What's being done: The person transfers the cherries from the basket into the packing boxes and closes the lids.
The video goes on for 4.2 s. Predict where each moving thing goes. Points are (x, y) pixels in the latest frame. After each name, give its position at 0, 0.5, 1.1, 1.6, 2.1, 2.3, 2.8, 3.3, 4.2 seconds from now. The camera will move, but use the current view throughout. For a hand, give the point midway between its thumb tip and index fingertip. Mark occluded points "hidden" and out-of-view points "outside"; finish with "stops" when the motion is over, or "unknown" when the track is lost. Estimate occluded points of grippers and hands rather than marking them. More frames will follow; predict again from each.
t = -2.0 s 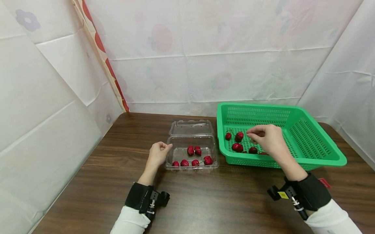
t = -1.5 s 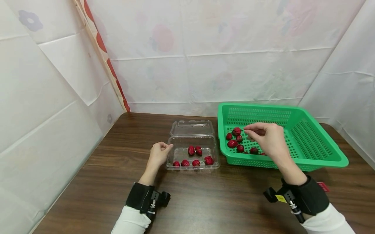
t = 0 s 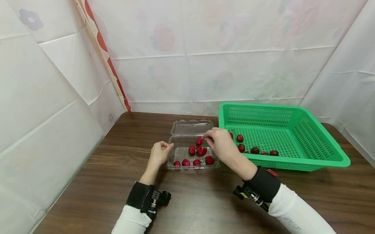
pair of red cherries on joined stems: (200, 146) (198, 149) (196, 154) stops
right hand: (199, 139) (193, 142) (192, 149) (190, 152) (192, 153) (192, 152) (201, 148) (217, 142) (236, 142)

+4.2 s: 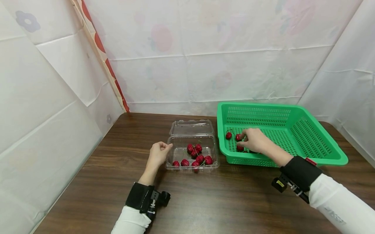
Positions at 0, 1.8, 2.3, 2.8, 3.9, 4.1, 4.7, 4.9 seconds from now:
pair of red cherries on joined stems: (240, 148) hidden hidden hidden (235, 140) (235, 138) (238, 125) (235, 123)

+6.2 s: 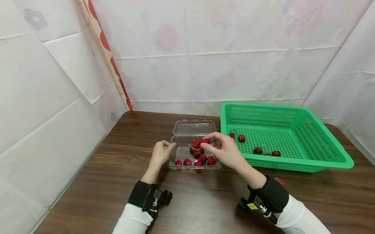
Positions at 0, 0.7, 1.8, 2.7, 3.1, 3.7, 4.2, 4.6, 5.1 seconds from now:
pair of red cherries on joined stems: (200, 143) (195, 153) (192, 156) stops
right hand: (198, 144) (190, 153) (188, 159) (191, 157) (197, 155) (219, 149) (238, 144) (252, 141) (258, 142)

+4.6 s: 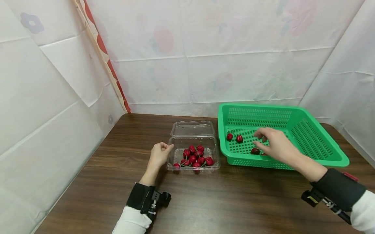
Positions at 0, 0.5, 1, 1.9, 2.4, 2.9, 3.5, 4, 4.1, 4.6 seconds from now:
pair of red cherries on joined stems: (258, 152) (258, 152) (258, 152) hidden hidden hidden (255, 142) (254, 134) (253, 133) (249, 134)
right hand: (250, 142) (256, 142) (255, 148) unknown

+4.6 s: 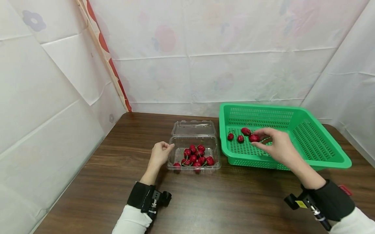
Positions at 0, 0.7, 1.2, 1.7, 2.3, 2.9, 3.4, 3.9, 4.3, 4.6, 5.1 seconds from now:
pair of red cherries on joined stems: (250, 135) (233, 147) (214, 155) (200, 159) (193, 156) stops
right hand: (249, 140) (231, 153) (212, 160) (198, 163) (191, 160) (191, 160) (190, 160) (191, 159) (192, 159) (195, 157) (212, 152)

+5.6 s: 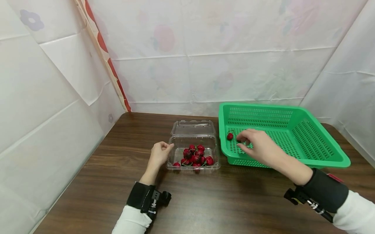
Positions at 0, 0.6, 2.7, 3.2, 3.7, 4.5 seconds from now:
pair of dark red cherries: (276, 154) (276, 154) hidden hidden (274, 151) (274, 143)
right hand: (233, 144) (255, 141) unknown

